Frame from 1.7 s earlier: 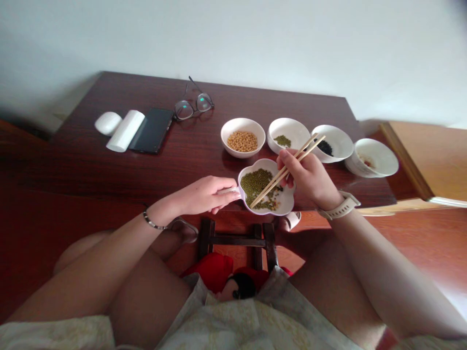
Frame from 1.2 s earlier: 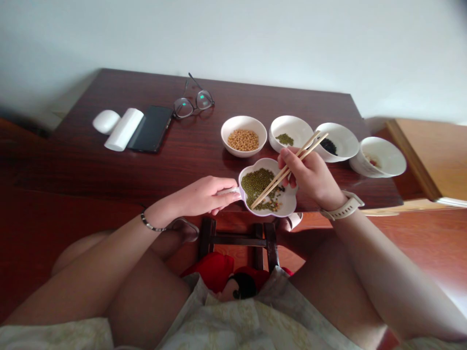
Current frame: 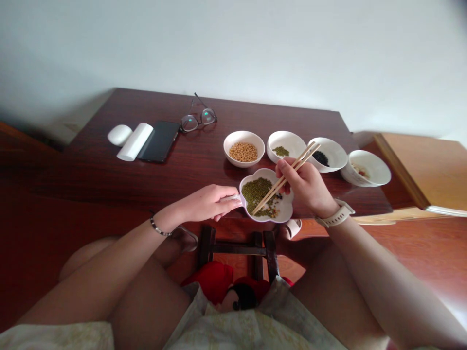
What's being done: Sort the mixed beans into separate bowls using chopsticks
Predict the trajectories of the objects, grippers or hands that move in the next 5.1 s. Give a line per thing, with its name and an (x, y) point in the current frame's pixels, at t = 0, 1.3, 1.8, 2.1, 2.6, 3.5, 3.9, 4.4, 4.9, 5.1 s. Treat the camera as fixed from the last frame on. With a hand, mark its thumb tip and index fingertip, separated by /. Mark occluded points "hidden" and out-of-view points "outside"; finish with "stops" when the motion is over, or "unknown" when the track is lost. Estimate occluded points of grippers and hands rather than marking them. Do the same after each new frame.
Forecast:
pair of wooden chopsticks: (285, 179) (302, 174) (299, 176) (298, 178) (298, 177) (294, 179) stops
right hand: (279, 161)/(278, 178) (300, 154)/(293, 175) (294, 160)/(288, 179) (292, 160)/(288, 180) (293, 159)/(289, 179) (289, 160)/(286, 181) stops

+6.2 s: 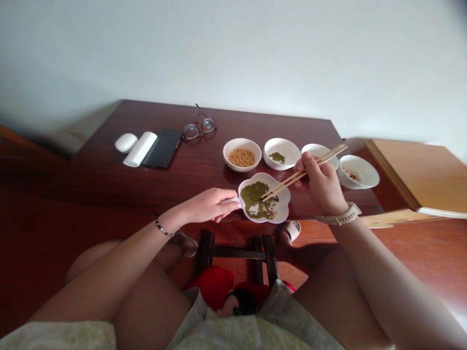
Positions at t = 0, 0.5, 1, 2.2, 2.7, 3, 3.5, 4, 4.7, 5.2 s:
pair of wooden chopsticks: (304, 173) (385, 149) (392, 153) (339, 176) (340, 181) (339, 178) (333, 178) (327, 180) (327, 181) (335, 170)
flower-shaped dish with handle: (264, 197) (265, 198) (266, 196) (280, 196) stops
left hand: (243, 205)/(230, 213) (243, 206)/(229, 212) (245, 203)/(231, 212) (263, 203)/(249, 208) (263, 200)/(251, 206) stops
right hand: (306, 151)/(300, 172) (397, 130)/(383, 147) (402, 139)/(380, 152) (357, 155)/(329, 174) (344, 161)/(327, 183) (340, 161)/(327, 180) (333, 160)/(323, 180) (330, 162)/(318, 181) (333, 160)/(322, 179) (354, 146)/(335, 168)

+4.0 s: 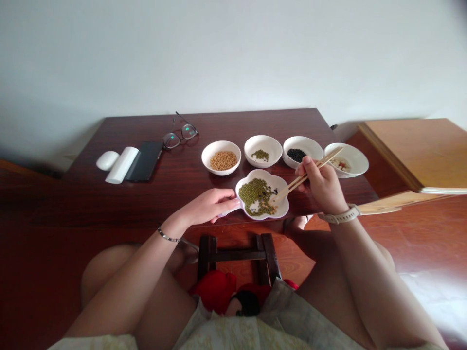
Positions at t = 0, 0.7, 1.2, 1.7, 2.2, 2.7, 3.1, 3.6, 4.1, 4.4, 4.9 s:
pair of wooden chopsticks: (308, 175) (308, 176) (313, 164) (293, 131) (281, 130) (304, 164) (298, 171) (295, 163) (289, 164) stops
right hand: (307, 156)/(300, 177) (310, 154)/(304, 175) (326, 138)/(313, 162) (302, 102)/(287, 132) (284, 104)/(273, 133) (314, 134)/(303, 162) (295, 149)/(294, 176) (303, 140)/(288, 165) (290, 143)/(282, 166) stops

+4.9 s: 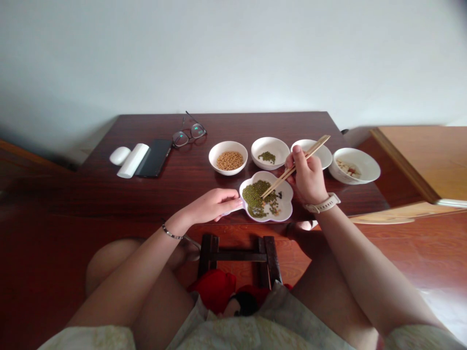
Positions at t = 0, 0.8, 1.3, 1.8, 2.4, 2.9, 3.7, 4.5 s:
pair of wooden chopsticks: (295, 167) (291, 169) (290, 169) (290, 169) (295, 167) (340, 151) (385, 148) (336, 169)
left hand: (246, 203)/(234, 212) (247, 203)/(235, 212) (246, 203)/(235, 212) (247, 203)/(236, 212) (247, 203)/(235, 212) (246, 203)/(234, 211) (246, 202)/(235, 210) (239, 196)/(233, 203)
right hand: (297, 146)/(290, 169) (293, 148)/(288, 169) (291, 148)/(286, 169) (293, 148)/(286, 169) (299, 145)/(291, 167) (359, 122)/(339, 150) (402, 128)/(369, 146) (359, 145)/(329, 168)

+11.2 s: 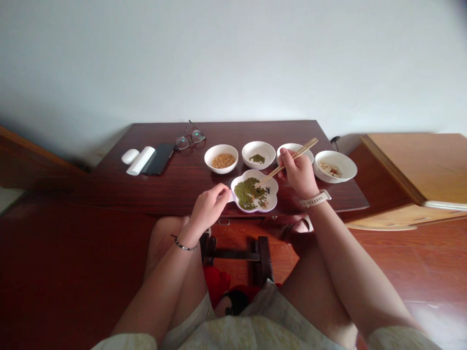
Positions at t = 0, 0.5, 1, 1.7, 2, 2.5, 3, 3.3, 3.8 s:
pair of wooden chopsticks: (287, 162) (287, 163) (287, 164) (284, 165) (283, 166) (279, 166) (276, 167) stops
right hand: (283, 148)/(281, 168) (282, 148)/(281, 168) (281, 149)/(280, 169) (278, 151)/(278, 169) (276, 151)/(277, 170) (274, 152)/(274, 171) (270, 153)/(271, 172) stops

